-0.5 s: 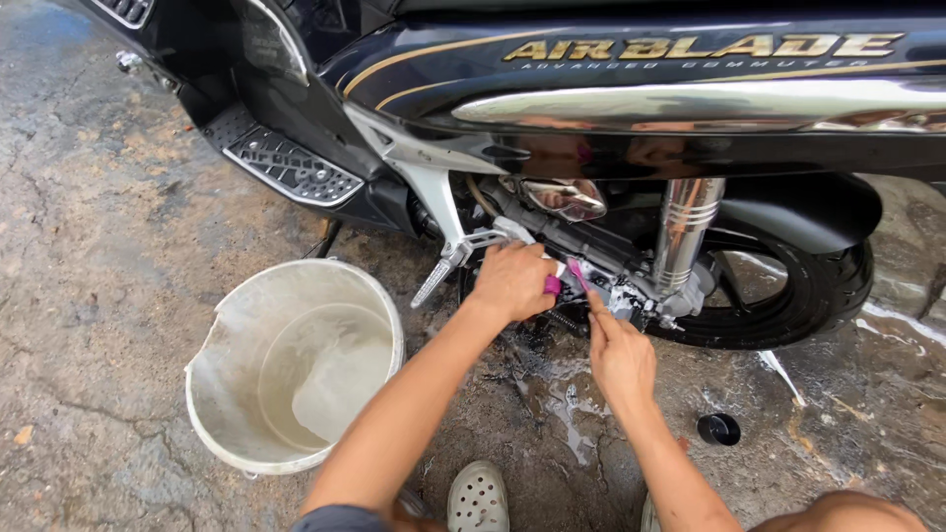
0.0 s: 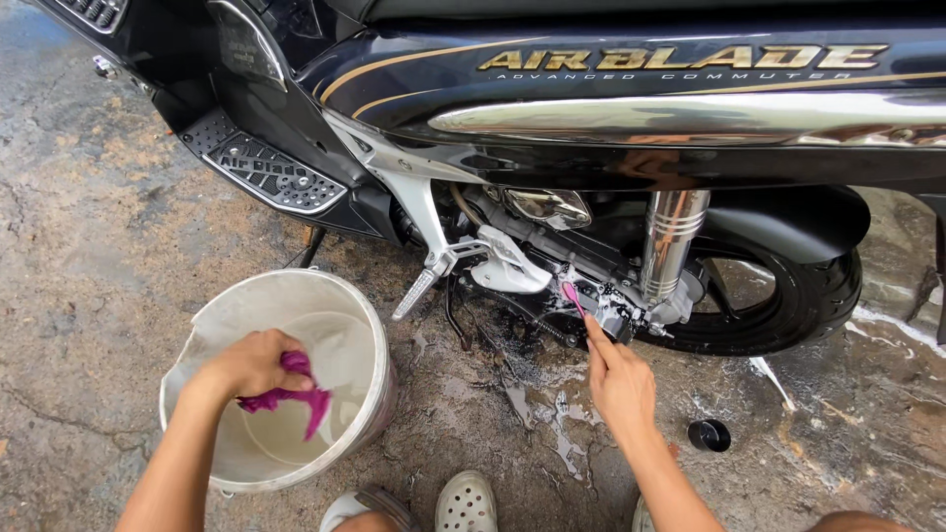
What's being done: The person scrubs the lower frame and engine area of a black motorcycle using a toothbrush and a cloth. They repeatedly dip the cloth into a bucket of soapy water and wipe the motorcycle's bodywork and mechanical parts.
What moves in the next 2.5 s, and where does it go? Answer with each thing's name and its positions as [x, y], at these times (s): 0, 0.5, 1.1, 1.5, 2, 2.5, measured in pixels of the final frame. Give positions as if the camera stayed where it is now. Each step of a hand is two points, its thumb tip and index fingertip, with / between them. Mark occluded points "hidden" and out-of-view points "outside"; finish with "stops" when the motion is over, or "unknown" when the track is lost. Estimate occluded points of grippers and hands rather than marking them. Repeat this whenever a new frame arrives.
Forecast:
magenta cloth: [293, 387] [272, 392] [352, 408] [349, 399] [343, 398] [534, 273]
pink toothbrush: [576, 301] [574, 296] [573, 301] [579, 306] [600, 316] [647, 329]
left hand: [314, 389]/[312, 374] [314, 427]/[318, 402] [384, 379]/[381, 378] [348, 406]/[351, 401] [355, 419]/[373, 387] [529, 291]/[542, 265]
right hand: [589, 342]/[581, 320] [589, 340]/[584, 314] [588, 340]/[588, 310] [592, 349]/[590, 321] [613, 360]/[611, 334] [658, 372]/[653, 346]

